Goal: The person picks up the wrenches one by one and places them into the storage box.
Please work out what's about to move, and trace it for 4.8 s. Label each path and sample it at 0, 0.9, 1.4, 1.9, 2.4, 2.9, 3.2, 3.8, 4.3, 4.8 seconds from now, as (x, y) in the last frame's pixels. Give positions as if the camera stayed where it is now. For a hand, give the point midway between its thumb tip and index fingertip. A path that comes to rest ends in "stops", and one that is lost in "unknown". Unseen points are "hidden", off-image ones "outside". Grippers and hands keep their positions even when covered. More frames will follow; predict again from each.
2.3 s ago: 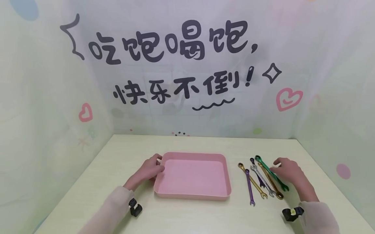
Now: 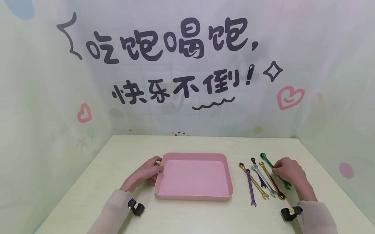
green ratchet wrench: (276, 171) (267, 158) (247, 153) (239, 156) (235, 157) (230, 158) (225, 159) (222, 158) (219, 165) (218, 170)
right hand: (269, 169) (260, 158) (240, 152) (232, 152) (229, 152) (224, 154) (220, 156) (215, 154) (212, 160) (211, 165)

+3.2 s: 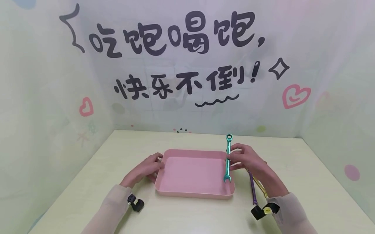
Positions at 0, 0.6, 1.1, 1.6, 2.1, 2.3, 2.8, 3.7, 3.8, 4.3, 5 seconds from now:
green ratchet wrench: (228, 158) (224, 157) (221, 163) (220, 168) (218, 172) (218, 173) stops
right hand: (222, 155) (218, 152) (214, 158) (213, 163) (212, 168) (212, 169) (211, 170) (212, 168) (213, 167) (213, 168) (215, 161)

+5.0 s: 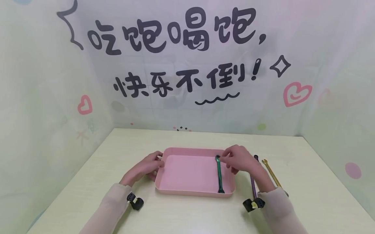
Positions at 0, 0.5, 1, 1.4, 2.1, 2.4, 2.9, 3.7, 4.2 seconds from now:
gold ratchet wrench: (275, 178) (275, 178) (275, 178) (275, 178) (275, 177) (276, 176) (278, 173) (277, 168) (276, 165)
right hand: (215, 159) (237, 151) (258, 158) (264, 171) (266, 174) (267, 172) (269, 168) (268, 163) (267, 159)

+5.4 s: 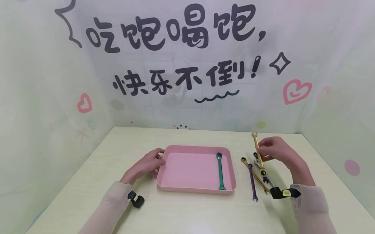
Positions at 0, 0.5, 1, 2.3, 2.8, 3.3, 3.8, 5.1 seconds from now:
gold ratchet wrench: (259, 154) (250, 151) (244, 150) (231, 149) (223, 151) (215, 157) (213, 166) (211, 172)
right hand: (250, 150) (243, 147) (237, 145) (224, 144) (217, 146) (209, 152) (207, 160) (205, 161)

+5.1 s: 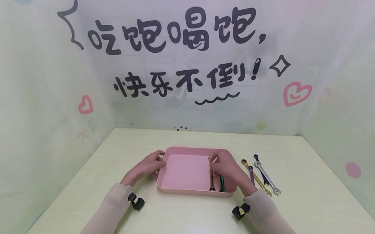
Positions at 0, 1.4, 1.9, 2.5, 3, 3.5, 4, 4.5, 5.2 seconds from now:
silver open-end wrench: (268, 178) (268, 178) (268, 178) (267, 178) (268, 178) (269, 175) (269, 167) (268, 165) (266, 162)
right hand: (205, 163) (258, 161) (256, 167) (257, 171) (257, 171) (258, 169) (258, 161) (260, 159) (257, 156)

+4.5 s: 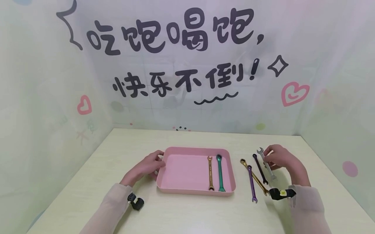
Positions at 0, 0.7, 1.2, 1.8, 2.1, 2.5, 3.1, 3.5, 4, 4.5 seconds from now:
silver open-end wrench: (267, 164) (264, 161) (262, 159) (257, 156) (257, 155) (255, 152) (247, 151) (238, 152) (229, 151) (220, 151)
right hand: (258, 158) (255, 155) (255, 155) (251, 152) (250, 151) (248, 149) (240, 147) (232, 146) (223, 145) (215, 145)

